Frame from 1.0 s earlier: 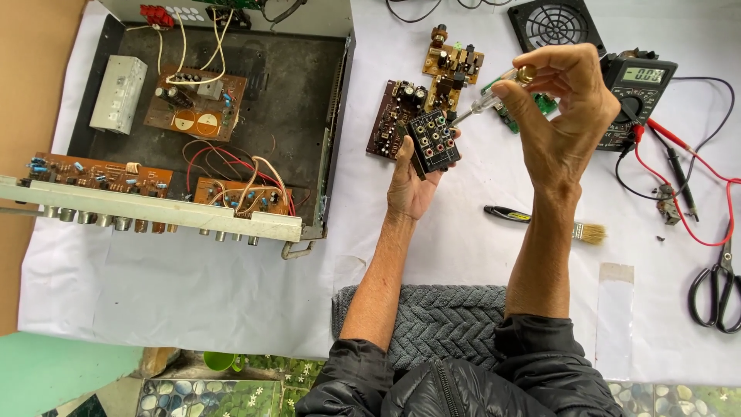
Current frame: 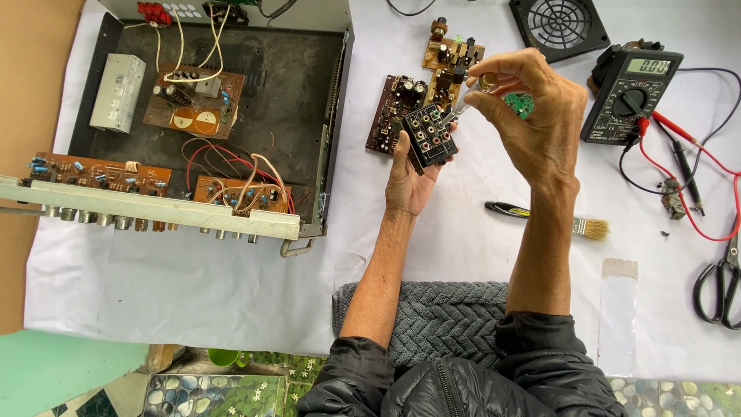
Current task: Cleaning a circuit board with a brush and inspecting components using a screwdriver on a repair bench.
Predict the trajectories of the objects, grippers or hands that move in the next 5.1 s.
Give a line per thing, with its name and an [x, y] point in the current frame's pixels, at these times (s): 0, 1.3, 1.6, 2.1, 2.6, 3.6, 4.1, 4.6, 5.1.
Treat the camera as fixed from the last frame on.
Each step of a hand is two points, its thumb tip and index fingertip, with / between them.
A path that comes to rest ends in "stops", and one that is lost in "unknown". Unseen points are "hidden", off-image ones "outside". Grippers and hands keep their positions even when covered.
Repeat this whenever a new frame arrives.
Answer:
clear-handled tester screwdriver: [468, 101] [464, 107] [470, 103] [467, 103] [464, 103] [471, 100] [516, 105] [471, 108] [468, 110]
right hand: [458, 93]/[473, 74] [467, 94]/[485, 70] [473, 89]/[493, 66] [469, 90]/[489, 69] [459, 98]/[470, 76] [475, 68]/[507, 70] [546, 75]/[578, 65] [479, 84]/[508, 68] [476, 90]/[501, 71]

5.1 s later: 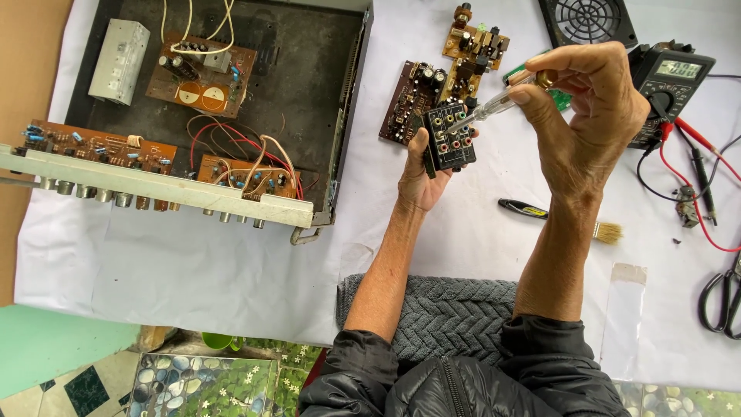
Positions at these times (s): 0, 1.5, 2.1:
clear-handled tester screwdriver: [500, 102] [542, 101] [494, 111]
right hand: [512, 82]/[540, 63] [580, 82]/[621, 57] [502, 88]/[534, 68]

